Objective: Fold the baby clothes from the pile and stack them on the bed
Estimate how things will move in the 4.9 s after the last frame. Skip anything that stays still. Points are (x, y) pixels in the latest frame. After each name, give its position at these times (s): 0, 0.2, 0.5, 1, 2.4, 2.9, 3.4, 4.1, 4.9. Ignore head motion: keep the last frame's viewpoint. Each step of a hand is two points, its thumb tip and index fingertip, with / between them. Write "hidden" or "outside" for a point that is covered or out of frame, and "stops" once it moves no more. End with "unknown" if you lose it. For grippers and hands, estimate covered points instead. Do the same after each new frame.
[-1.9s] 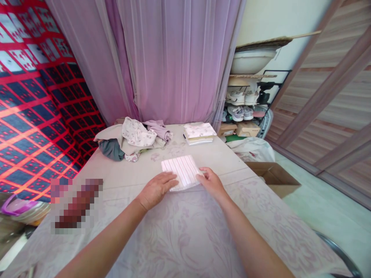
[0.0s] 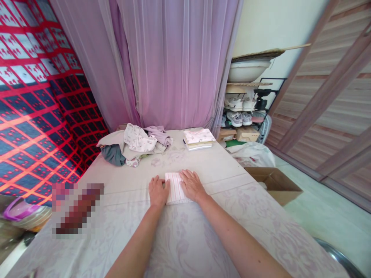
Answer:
pink striped baby garment: (179, 188) (179, 188) (178, 189) (185, 186) (187, 186) (189, 179) (192, 176) stops
left hand: (167, 181)/(165, 182) (168, 182)/(166, 186) (169, 185)/(168, 185) (173, 184)/(171, 183) (175, 183)/(172, 177) (180, 207)/(185, 199) (178, 192)/(184, 184) (182, 192)/(188, 185) (181, 191)/(189, 183)
right hand: (181, 181)/(179, 173) (182, 182)/(179, 174) (182, 183)/(179, 175) (178, 183)/(168, 165) (188, 171)/(183, 162) (188, 173)/(185, 171) (190, 185)/(190, 188) (192, 181)/(194, 183) (191, 181)/(193, 184)

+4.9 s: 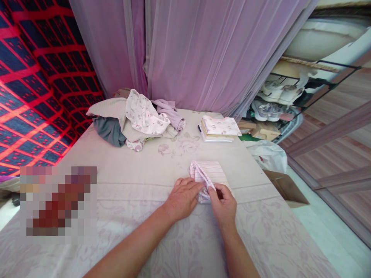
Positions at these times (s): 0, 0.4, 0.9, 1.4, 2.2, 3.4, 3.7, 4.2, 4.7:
pink striped baby garment: (209, 179) (211, 179) (211, 179) (211, 179) (211, 179) (205, 179) (211, 190) (202, 185) (198, 187)
left hand: (196, 195)/(206, 186) (199, 189)/(205, 188) (200, 191)/(207, 190) (200, 192)/(202, 192) (200, 196)/(202, 196) (191, 171)/(184, 160) (204, 199)/(206, 177) (207, 191)/(200, 169) (195, 175)/(198, 171)
right hand: (210, 187)/(210, 189) (211, 188)/(210, 190) (211, 187)/(211, 190) (212, 188)/(212, 191) (210, 188)/(209, 190) (222, 185)/(218, 177) (218, 186)/(215, 172) (214, 183)/(212, 180) (212, 178)/(210, 179)

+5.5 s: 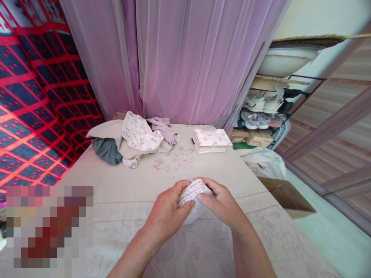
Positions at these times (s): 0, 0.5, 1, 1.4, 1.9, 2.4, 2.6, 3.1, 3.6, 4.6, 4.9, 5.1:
pink striped baby garment: (194, 198) (198, 195) (199, 195) (199, 195) (200, 196) (194, 195) (189, 175) (183, 194) (183, 193) (182, 187) stops
left hand: (190, 203)/(193, 186) (185, 198)/(183, 185) (192, 198)/(195, 192) (191, 196)/(193, 196) (195, 198)/(197, 191) (174, 201)/(182, 193) (168, 187)/(176, 181) (161, 193)/(164, 189) (169, 192)/(165, 186) (187, 216)/(190, 209) (183, 203)/(189, 200) (180, 203)/(186, 201)
right hand: (197, 194)/(194, 180) (214, 187)/(211, 180) (205, 189)/(203, 183) (201, 191)/(200, 183) (199, 195)/(197, 184) (206, 198)/(203, 189) (207, 189)/(201, 182) (195, 211)/(188, 207) (197, 192)/(197, 191) (199, 179)/(196, 180) (199, 180)/(196, 179) (200, 179)/(196, 177)

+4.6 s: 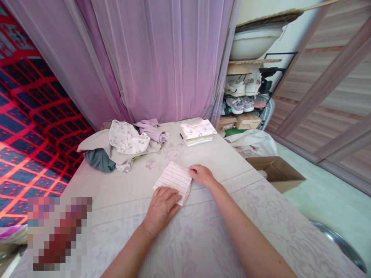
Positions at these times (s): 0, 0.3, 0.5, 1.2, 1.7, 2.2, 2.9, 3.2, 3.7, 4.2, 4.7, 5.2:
pink striped baby garment: (173, 181) (173, 181) (172, 181) (172, 180) (172, 180) (172, 181) (173, 182) (172, 182) (184, 180) stops
left hand: (179, 206)/(182, 199) (175, 195)/(180, 191) (172, 195)/(178, 192) (169, 183)/(170, 180) (173, 200)/(179, 196) (173, 199)/(178, 195) (174, 203)/(179, 201) (158, 193)/(155, 190) (167, 175)/(166, 172) (169, 185)/(166, 180) (177, 178)/(179, 169) (174, 178)/(174, 169)
right hand: (189, 171)/(188, 173) (190, 172)/(187, 172) (190, 171)/(187, 170) (193, 184)/(186, 183) (187, 177)/(188, 180) (188, 175)/(188, 176) (191, 172)/(193, 166) (185, 169)/(187, 168) (199, 183)/(204, 190) (184, 178)/(181, 168) (183, 176)/(180, 167) (191, 177)/(190, 168)

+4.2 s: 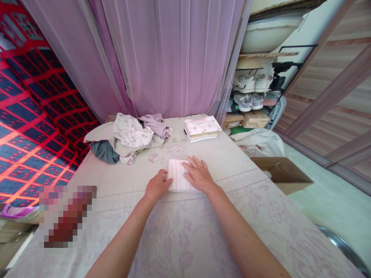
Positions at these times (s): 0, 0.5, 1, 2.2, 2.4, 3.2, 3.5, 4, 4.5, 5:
pink striped baby garment: (183, 175) (184, 177) (184, 176) (201, 122) (202, 119) (193, 123) (177, 135) (174, 146) (176, 148) (178, 149)
left hand: (170, 179)/(167, 174) (179, 172)/(181, 164) (176, 173)/(177, 164) (189, 125)/(181, 115) (194, 126)/(193, 118) (185, 130)/(183, 123) (169, 142)/(167, 137) (167, 152)/(168, 148) (169, 150)/(167, 145) (169, 141)/(173, 139)
right hand: (186, 173)/(184, 164) (184, 171)/(182, 162) (193, 173)/(192, 164) (211, 124)/(215, 116) (212, 122)/(213, 116) (208, 126)/(204, 120) (192, 139)/(186, 134) (189, 146)/(184, 143) (189, 148)/(188, 144) (192, 147)/(195, 141)

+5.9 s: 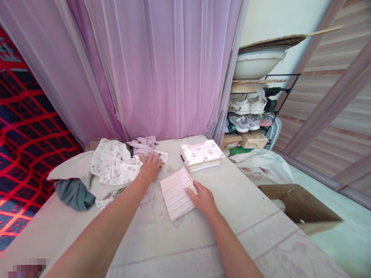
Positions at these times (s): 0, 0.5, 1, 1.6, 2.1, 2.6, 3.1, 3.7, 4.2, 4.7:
pink striped baby garment: (178, 193) (180, 193) (178, 193) (163, 169) (170, 166) (172, 167) (174, 167) (169, 170) stops
left hand: (155, 169)/(163, 164) (138, 170)/(144, 172) (173, 181)/(173, 170) (156, 167)/(159, 166) (165, 164)/(166, 161) unknown
right hand: (188, 189)/(188, 185) (190, 192)/(189, 184) (188, 193)/(187, 182) (191, 188)/(191, 179) (191, 189)/(188, 184) (191, 189)/(188, 186) (184, 182)/(178, 177) (173, 167)/(172, 160) (187, 187)/(184, 177) (197, 218)/(193, 207)

